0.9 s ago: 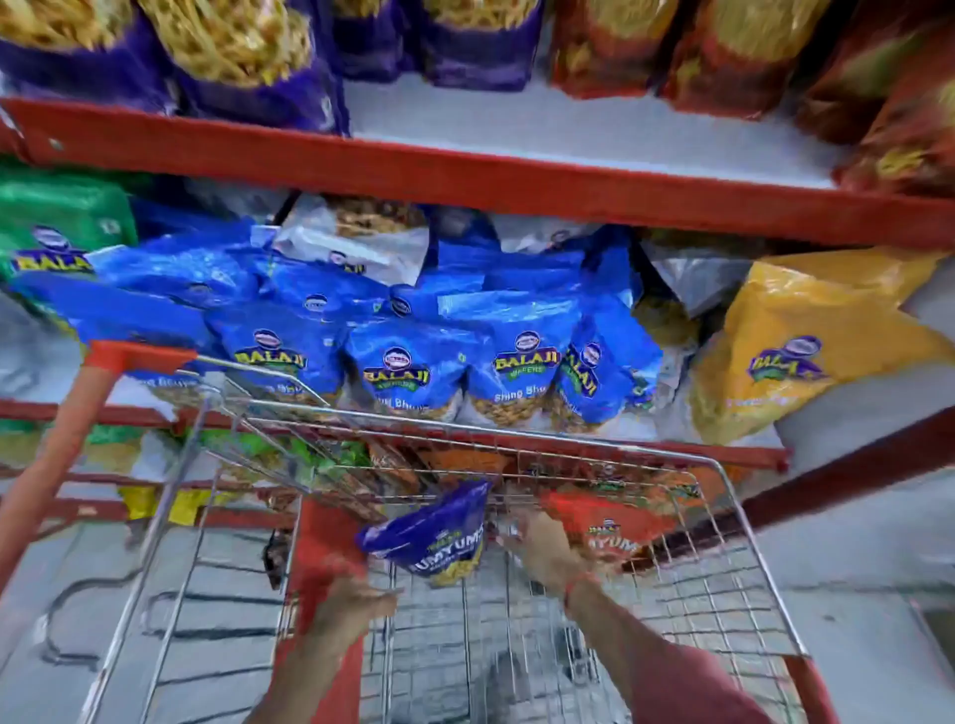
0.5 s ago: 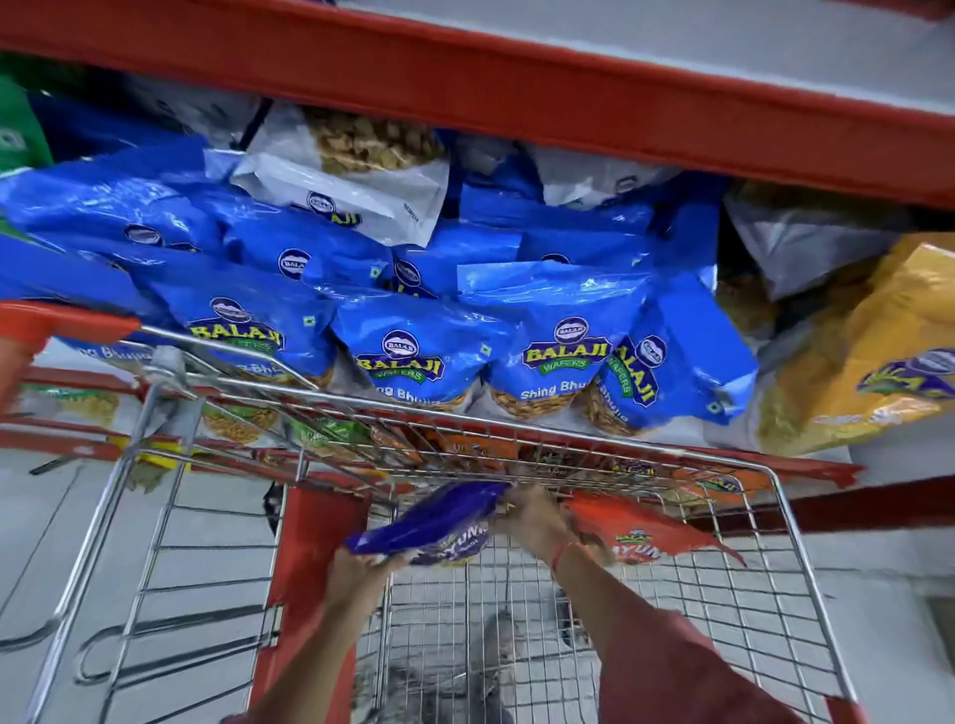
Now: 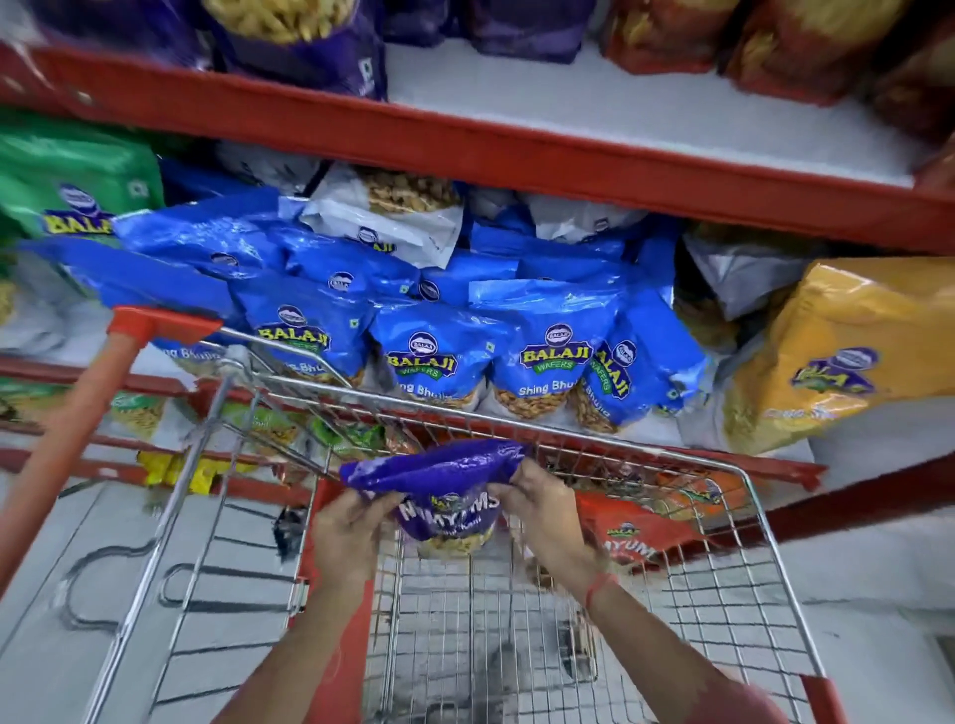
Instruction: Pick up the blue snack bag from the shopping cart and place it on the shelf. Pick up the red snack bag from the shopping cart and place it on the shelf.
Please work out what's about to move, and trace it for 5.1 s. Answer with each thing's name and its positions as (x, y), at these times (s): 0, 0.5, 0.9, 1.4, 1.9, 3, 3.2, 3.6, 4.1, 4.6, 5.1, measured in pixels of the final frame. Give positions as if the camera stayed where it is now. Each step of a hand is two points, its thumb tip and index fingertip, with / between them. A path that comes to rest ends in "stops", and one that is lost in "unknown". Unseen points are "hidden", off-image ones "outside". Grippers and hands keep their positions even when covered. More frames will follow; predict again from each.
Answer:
blue Numyums snack bag: (440, 496) (462, 313) outside outside outside outside stops
red Numyums snack bag: (627, 537) (627, 537) (627, 537) (627, 537) (627, 537) (627, 537) (627, 537) (627, 537) (612, 534) (637, 511) (843, 283)
left hand: (397, 498)/(394, 491) (353, 233)/(351, 252) outside outside outside outside (535, 152)/(555, 144) (561, 508)/(547, 469) (547, 512)/(553, 522) (584, 487)/(597, 489) (726, 229)/(737, 251)
right hand: (497, 491)/(494, 485) (558, 289)/(620, 330) outside outside outside outside (702, 172)/(674, 186) (671, 548)/(687, 492) (660, 549)/(660, 537) (697, 537)/(703, 541) outside/(939, 325)

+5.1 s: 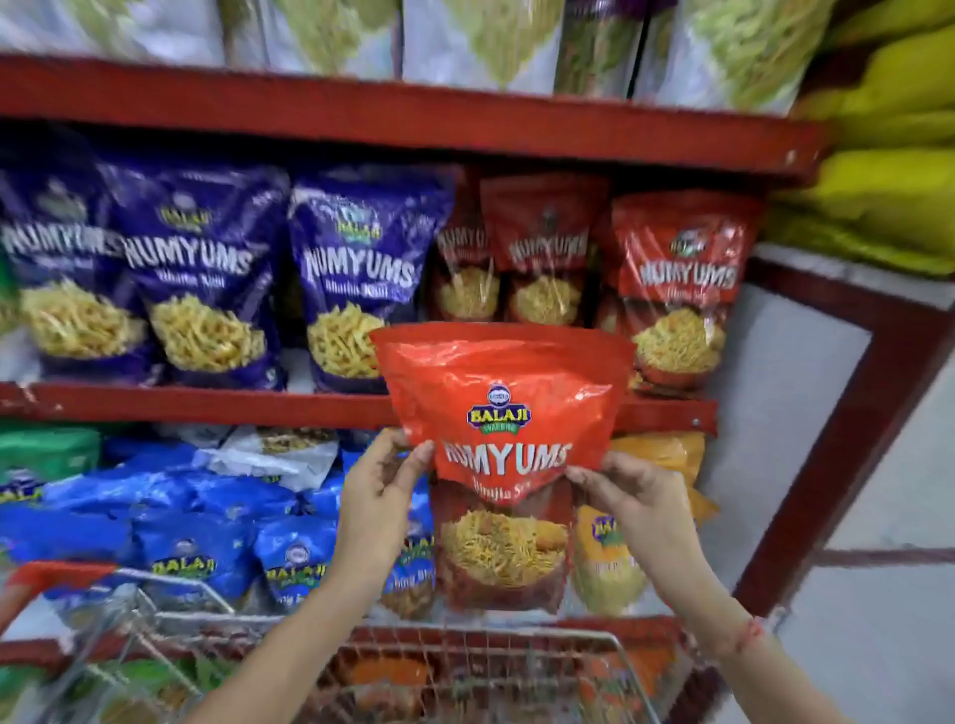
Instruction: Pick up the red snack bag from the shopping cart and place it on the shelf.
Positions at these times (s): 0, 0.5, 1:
red Numyums snack bag: (503, 463) (531, 253) (520, 274)
left hand: (428, 444)/(431, 455) (469, 232)/(476, 234) (471, 254)/(471, 264)
right hand: (570, 475)/(569, 478) (577, 254)/(575, 253) (556, 271)/(558, 279)

